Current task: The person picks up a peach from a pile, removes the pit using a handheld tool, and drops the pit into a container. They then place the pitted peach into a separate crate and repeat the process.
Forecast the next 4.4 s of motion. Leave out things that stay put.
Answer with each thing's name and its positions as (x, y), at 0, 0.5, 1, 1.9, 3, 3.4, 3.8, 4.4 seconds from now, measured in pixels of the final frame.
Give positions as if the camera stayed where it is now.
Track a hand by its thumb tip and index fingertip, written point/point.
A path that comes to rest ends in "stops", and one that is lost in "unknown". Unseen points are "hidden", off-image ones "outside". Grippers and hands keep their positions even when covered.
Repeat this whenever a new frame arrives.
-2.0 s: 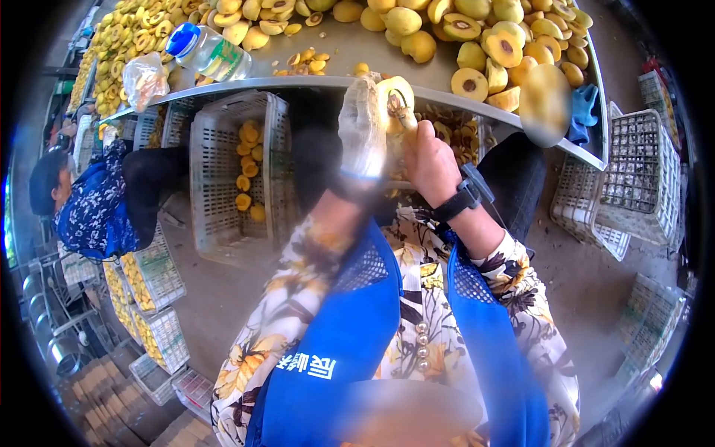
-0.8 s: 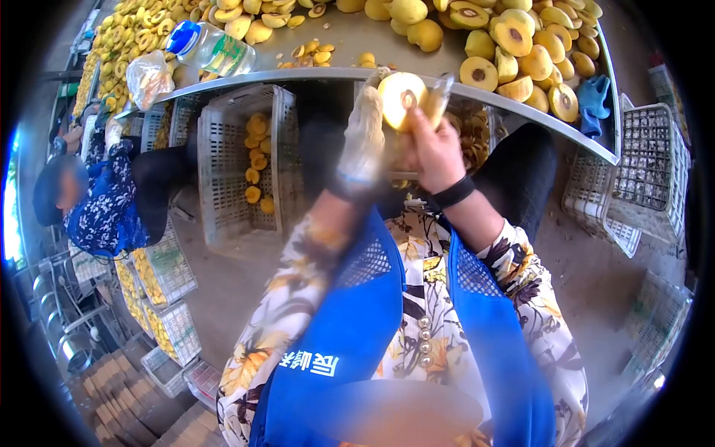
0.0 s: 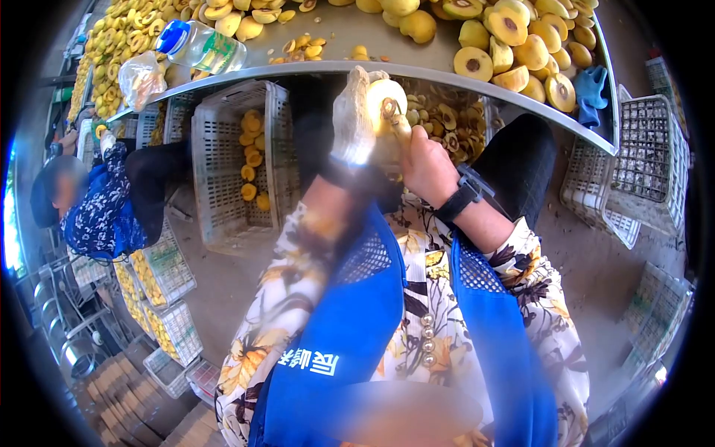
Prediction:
wooden-handled pitting tool: (400, 125) (404, 133) (404, 137) (405, 144) (492, 125) (475, 72) (423, 107) (411, 122)
yellow peach half: (387, 103) (399, 105) (399, 111) (351, 102) hidden hidden hidden hidden
yellow peach half: (474, 65) (474, 65) (474, 65) (474, 65) (464, 52) (433, 75) (403, 86) (402, 101)
left hand: (351, 73)/(384, 78) (388, 90)/(398, 83) (395, 96)/(397, 93) (307, 91)/(344, 85) (469, 56)/(456, 36) (400, 59)/(419, 55) (365, 68)/(388, 63) (380, 63)/(405, 81)
right hand: (404, 153)/(414, 146) (401, 158)/(407, 149) (391, 178)/(394, 176) (403, 153)/(412, 146) (471, 134)/(489, 119) (444, 86)/(448, 78) (417, 129)/(432, 123) (411, 150)/(423, 142)

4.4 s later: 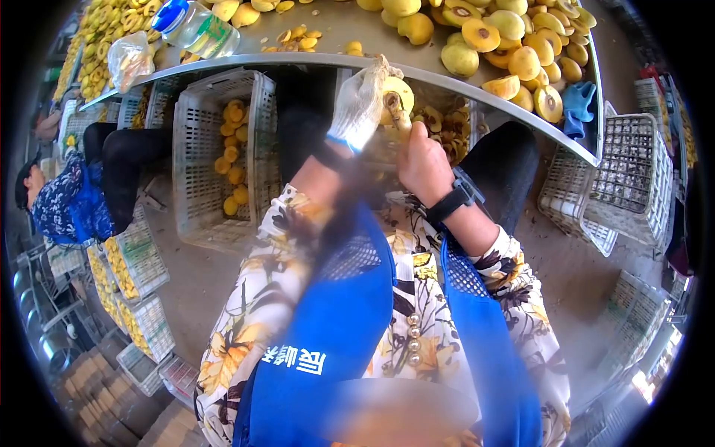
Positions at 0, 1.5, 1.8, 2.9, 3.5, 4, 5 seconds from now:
wooden-handled pitting tool: (402, 121) (408, 120) (405, 120) (388, 138) (381, 139) (379, 134) (414, 140)
yellow peach half: (395, 99) (384, 95) (393, 96) (399, 117) (393, 113) (381, 107) (403, 118)
left hand: (380, 60)/(402, 80) (351, 73)/(371, 72) (364, 74)/(381, 72) (387, 86)/(397, 93) (384, 82)/(398, 93) (360, 82)/(378, 92) (410, 118)/(406, 104)
right hand: (401, 148)/(413, 141) (399, 137)/(415, 132) (396, 142)/(411, 140) (377, 166)/(378, 162) (373, 161)/(373, 154) (372, 164)/(368, 156) (418, 159)/(422, 150)

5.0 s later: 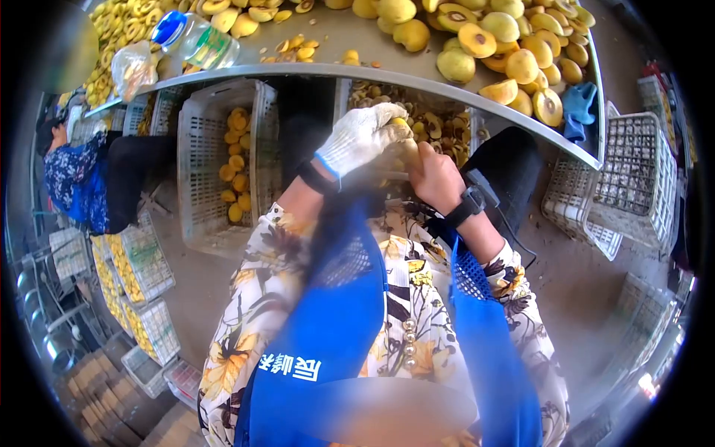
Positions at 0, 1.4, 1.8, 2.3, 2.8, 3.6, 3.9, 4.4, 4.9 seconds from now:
wooden-handled pitting tool: (410, 149) (450, 102) (418, 127) (405, 141) (391, 145) (380, 140) (384, 139) (388, 136) (400, 118)
orange-yellow peach half: (477, 40) (411, 114) (399, 109) (401, 119) (392, 126) (377, 116) (385, 114) (356, 105) (371, 123)
left hand: (404, 127)/(401, 113) (398, 77)/(422, 86) (375, 75)/(396, 80) (393, 94)/(403, 98) (398, 98)/(402, 103) (365, 79)/(384, 96) (379, 80)/(390, 93) (333, 80)/(363, 89) (354, 86)/(379, 92)
right hand: (414, 167)/(417, 158) (432, 119)/(446, 100) (416, 151)/(432, 146) (409, 167)/(419, 159) (391, 172)/(401, 161) (372, 176)/(374, 169) (378, 176)/(375, 167) (376, 157)/(376, 153) (379, 134)/(396, 118)

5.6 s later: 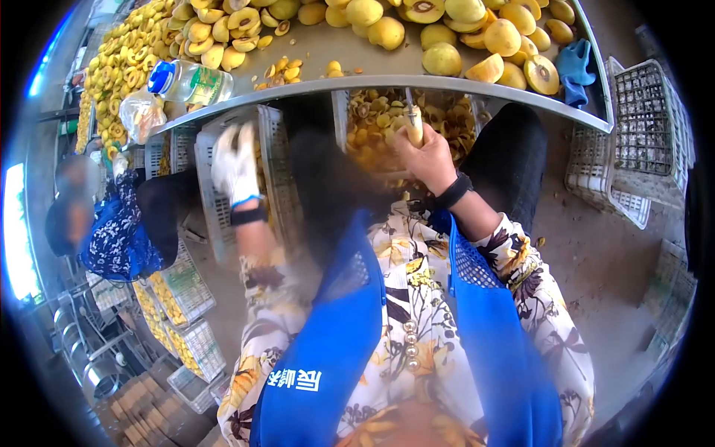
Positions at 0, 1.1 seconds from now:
greenish-yellow peach half: (442, 60) (386, 102)
left hand: (253, 125)/(243, 125) (351, 73)/(378, 75)
right hand: (397, 137)/(400, 138) (404, 144)/(422, 136)

